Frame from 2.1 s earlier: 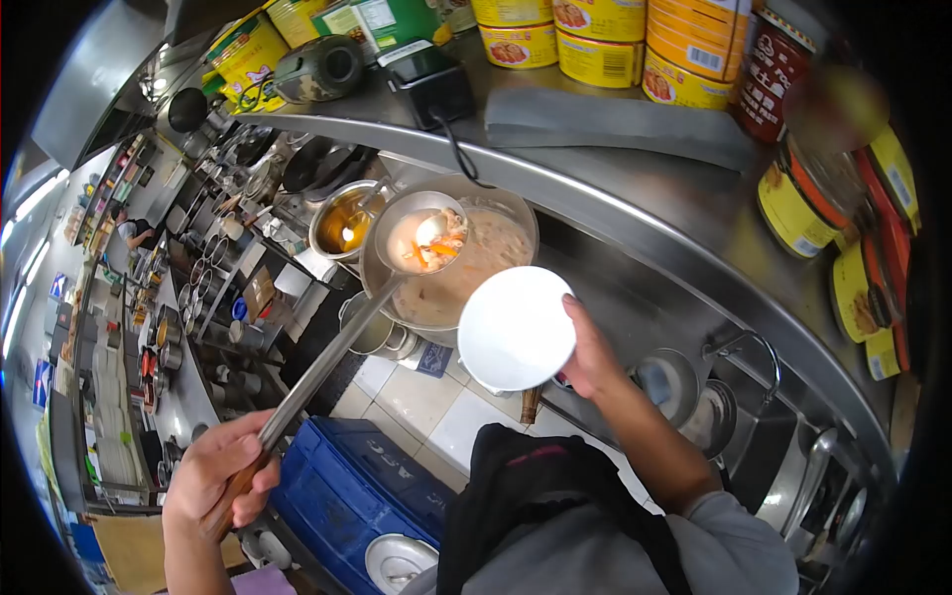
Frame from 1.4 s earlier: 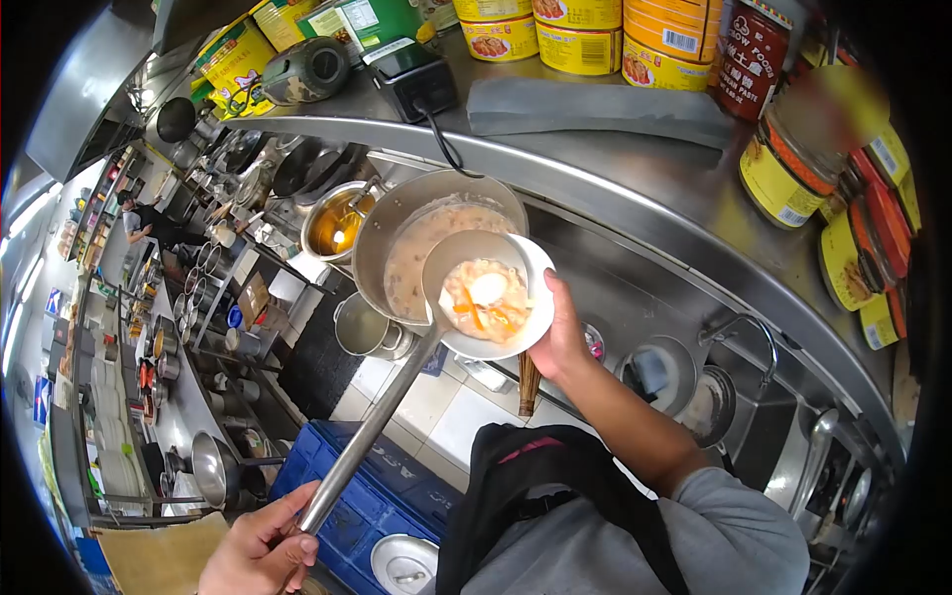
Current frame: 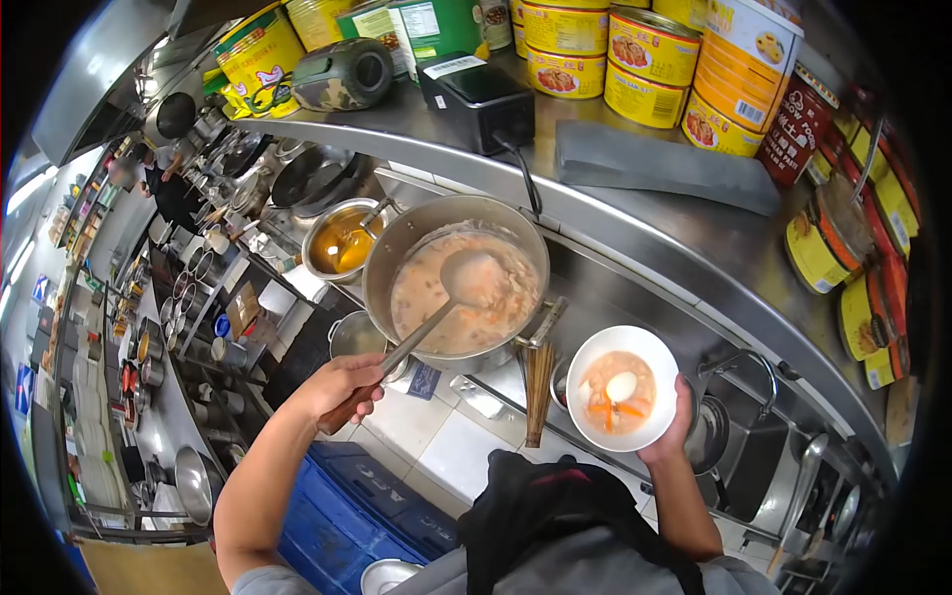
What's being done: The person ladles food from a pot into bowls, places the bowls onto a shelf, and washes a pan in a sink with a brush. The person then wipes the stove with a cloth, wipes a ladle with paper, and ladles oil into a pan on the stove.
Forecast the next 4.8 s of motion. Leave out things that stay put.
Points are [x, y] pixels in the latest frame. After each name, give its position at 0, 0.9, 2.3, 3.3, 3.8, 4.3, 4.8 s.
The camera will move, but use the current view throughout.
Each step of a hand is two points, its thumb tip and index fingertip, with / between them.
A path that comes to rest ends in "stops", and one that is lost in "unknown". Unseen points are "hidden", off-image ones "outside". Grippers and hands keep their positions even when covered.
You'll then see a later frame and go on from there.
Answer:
long metal ladle with wooden handle: [422, 330] [436, 282] [440, 325] [398, 324] [416, 301] [451, 302] [451, 308]
white soup bowl: [622, 388] hidden hidden [610, 404] [611, 407] stops
left hand: [381, 370]/[394, 362] [399, 354]/[403, 320] [399, 358]/[409, 345] [355, 354]/[367, 346] [388, 319]/[395, 319] [425, 319]/[427, 322] [430, 322]/[436, 319]

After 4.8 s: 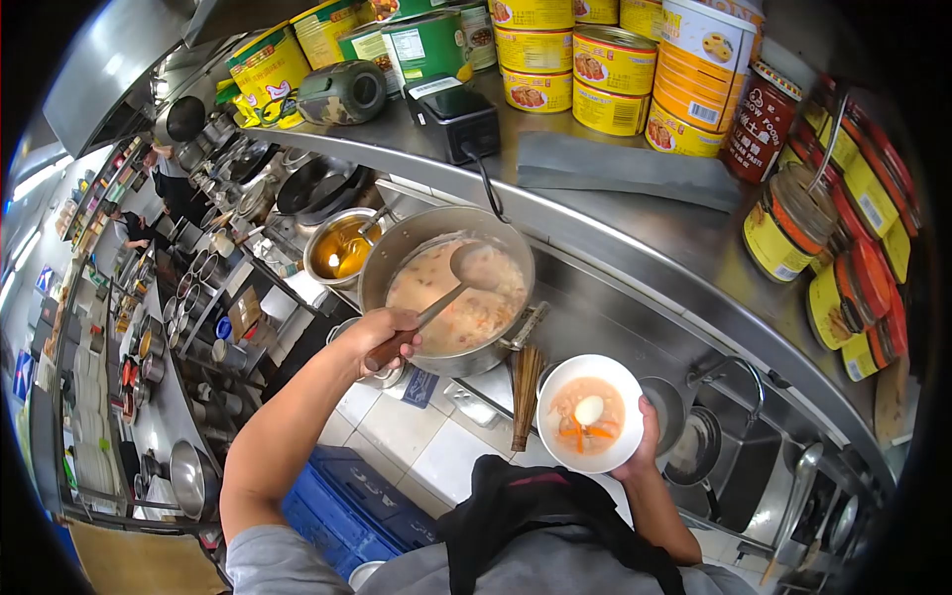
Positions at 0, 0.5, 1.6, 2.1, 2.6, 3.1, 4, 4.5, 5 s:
long metal ladle with wooden handle: [436, 308] [439, 312] [416, 371] [397, 388] [370, 418] [335, 408] [394, 390] [422, 404] [416, 369]
white soup bowl: [591, 414] [583, 413] [568, 405] [562, 410] [557, 403] [542, 387] [505, 345] [520, 335] [521, 335]
left hand: [416, 320]/[422, 318] [420, 330]/[426, 329] [369, 421]/[382, 404] [359, 438]/[370, 418] [348, 472]/[356, 441] [303, 479]/[317, 440] [271, 561]/[289, 494] [316, 574]/[319, 505] [317, 544]/[315, 478]
right hand: [644, 396]/[604, 384] [639, 393]/[596, 384] [618, 391]/[579, 387] [614, 390]/[575, 386] [613, 390]/[575, 382] [599, 365]/[561, 357] [554, 319]/[524, 321] [561, 318]/[535, 315] [572, 317]/[540, 312]

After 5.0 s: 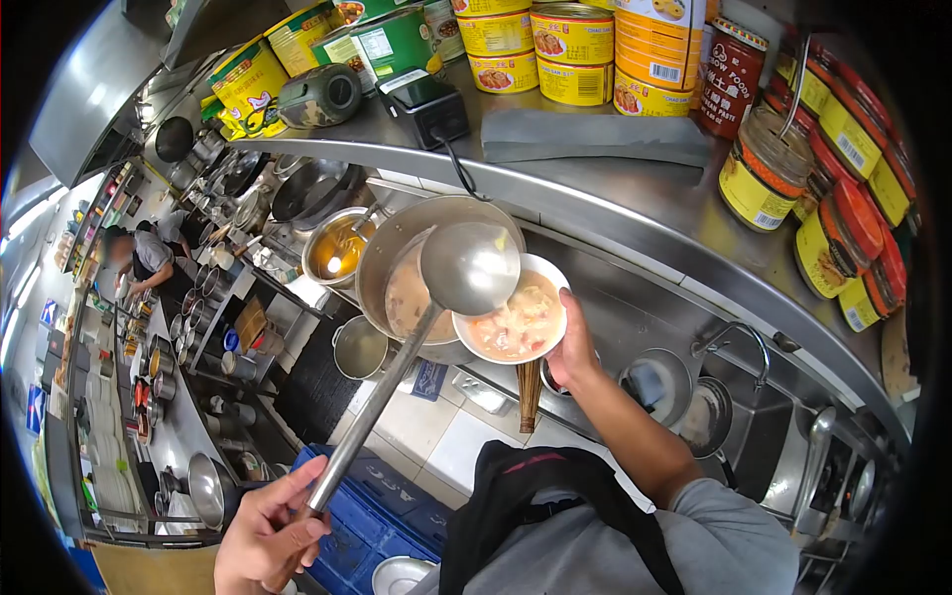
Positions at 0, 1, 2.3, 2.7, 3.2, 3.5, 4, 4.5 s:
long metal ladle with wooden handle: [409, 350] [411, 331] [390, 340] [371, 312] [391, 351] [397, 354] [392, 339] [377, 318]
white soup bowl: [515, 312] [584, 354] [557, 346] [518, 328] [489, 312] [490, 311] [491, 307] [498, 300]
left hand: [323, 528]/[319, 464] [381, 357]/[394, 344] [356, 392]/[365, 372] [295, 437]/[309, 400] [305, 519]/[307, 462] [325, 530]/[317, 470] [319, 506]/[316, 449] [302, 488]/[304, 433]
right hand: [563, 290]/[532, 289] [637, 343]/[604, 334] [611, 327]/[580, 323] [569, 307]/[542, 307] [536, 285]/[515, 291] [536, 283]/[516, 288] [538, 286]/[522, 293] [546, 285]/[528, 290]

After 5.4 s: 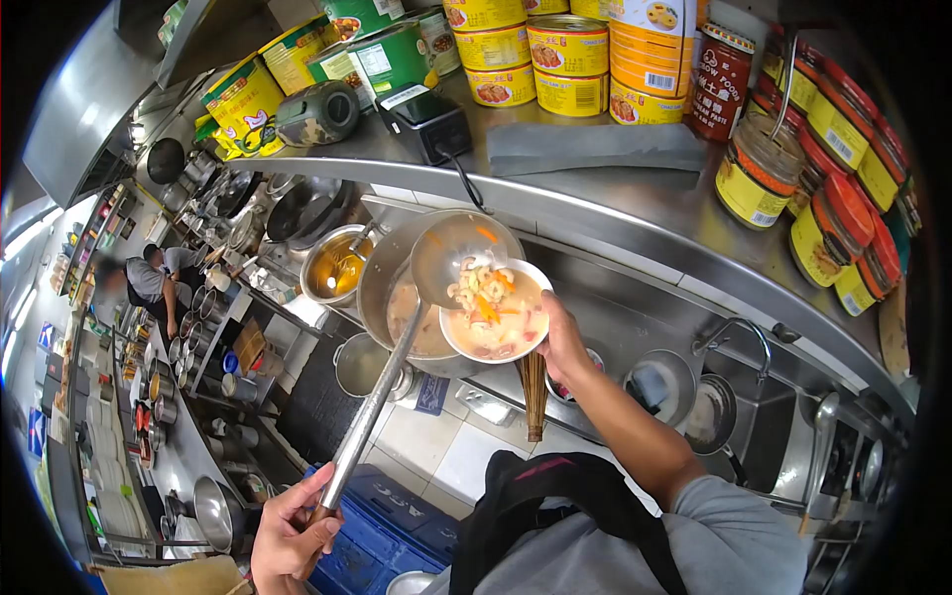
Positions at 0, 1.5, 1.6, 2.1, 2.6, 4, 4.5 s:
long metal ladle with wooden handle: [402, 350] [407, 347] [398, 336] [407, 351] [389, 351] [381, 349] [371, 359]
white soup bowl: [497, 314] [591, 357] [593, 357] [587, 356] [569, 345] [550, 325] [530, 324]
left hand: [340, 526]/[326, 468] [365, 395]/[373, 369] [360, 398]/[366, 367] [371, 395]/[379, 370] [347, 409]/[357, 385] [333, 406]/[347, 384] [336, 422]/[339, 391]
right hand: [545, 292]/[526, 301] [641, 347]/[618, 339] [643, 349]/[621, 340] [638, 345]/[615, 336] [620, 329]/[597, 325] [599, 309]/[579, 307] [580, 303]/[556, 302]

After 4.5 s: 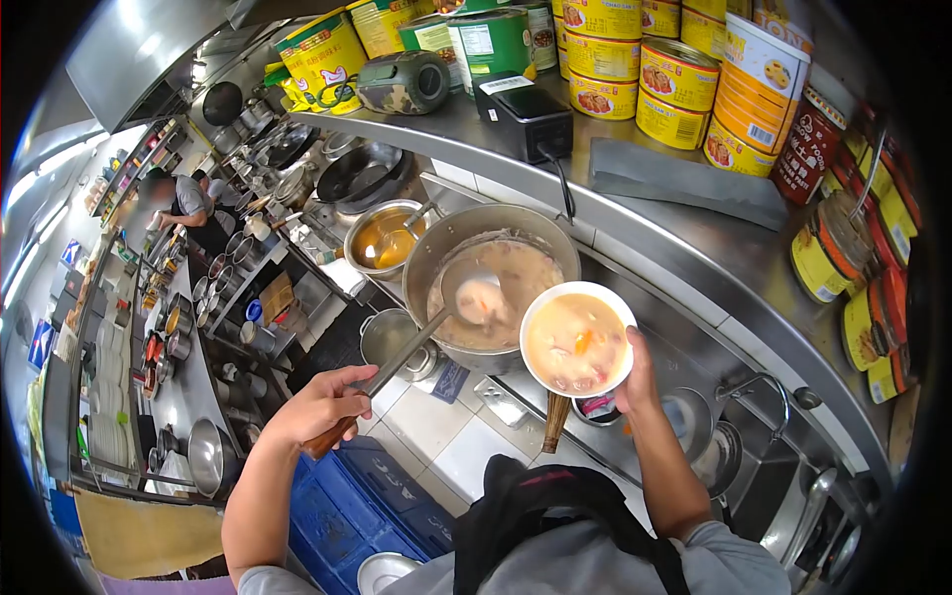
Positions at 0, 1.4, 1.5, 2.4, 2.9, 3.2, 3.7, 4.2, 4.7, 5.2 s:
long metal ladle with wooden handle: [415, 344] [412, 340] [410, 339] [447, 336] [448, 327] [444, 316] [433, 295] [384, 312] [425, 332] [448, 404]
white soup bowl: [577, 339] [578, 337] [574, 333] [536, 308] [535, 303] [537, 299] [527, 283] [527, 291] [532, 358] [507, 536]
left hand: [367, 402]/[374, 370] [363, 391]/[374, 369] [355, 391]/[369, 368] [326, 493]/[339, 432] [349, 499]/[347, 433] [349, 492]/[345, 426] [335, 479]/[329, 422] [354, 383]/[367, 344] [397, 358]/[403, 337] [453, 581]/[448, 547]
right hand: [631, 329]/[606, 322] [629, 326]/[614, 321] [625, 323]/[611, 318] [587, 290]/[576, 292] [586, 288]/[576, 292] [590, 286]/[575, 286] [578, 274]/[568, 277] [578, 282]/[563, 277] [588, 336]/[556, 328] [543, 492]/[509, 493]

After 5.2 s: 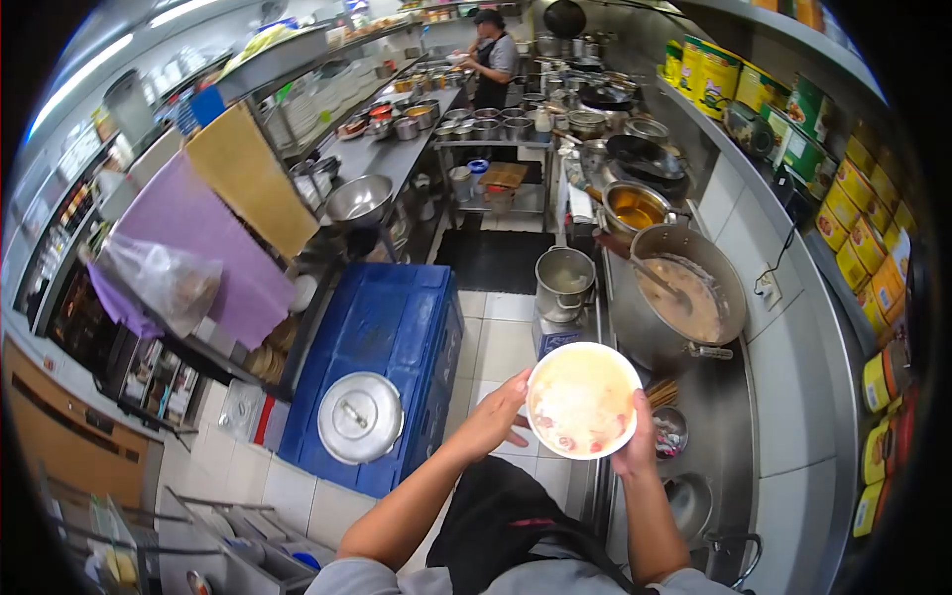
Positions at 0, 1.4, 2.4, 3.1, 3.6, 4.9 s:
white soup bowl: [585, 400] outside outside outside outside outside
left hand: [527, 385]/[534, 372] outside outside outside outside outside
right hand: [639, 392]/[609, 380] outside outside outside outside outside

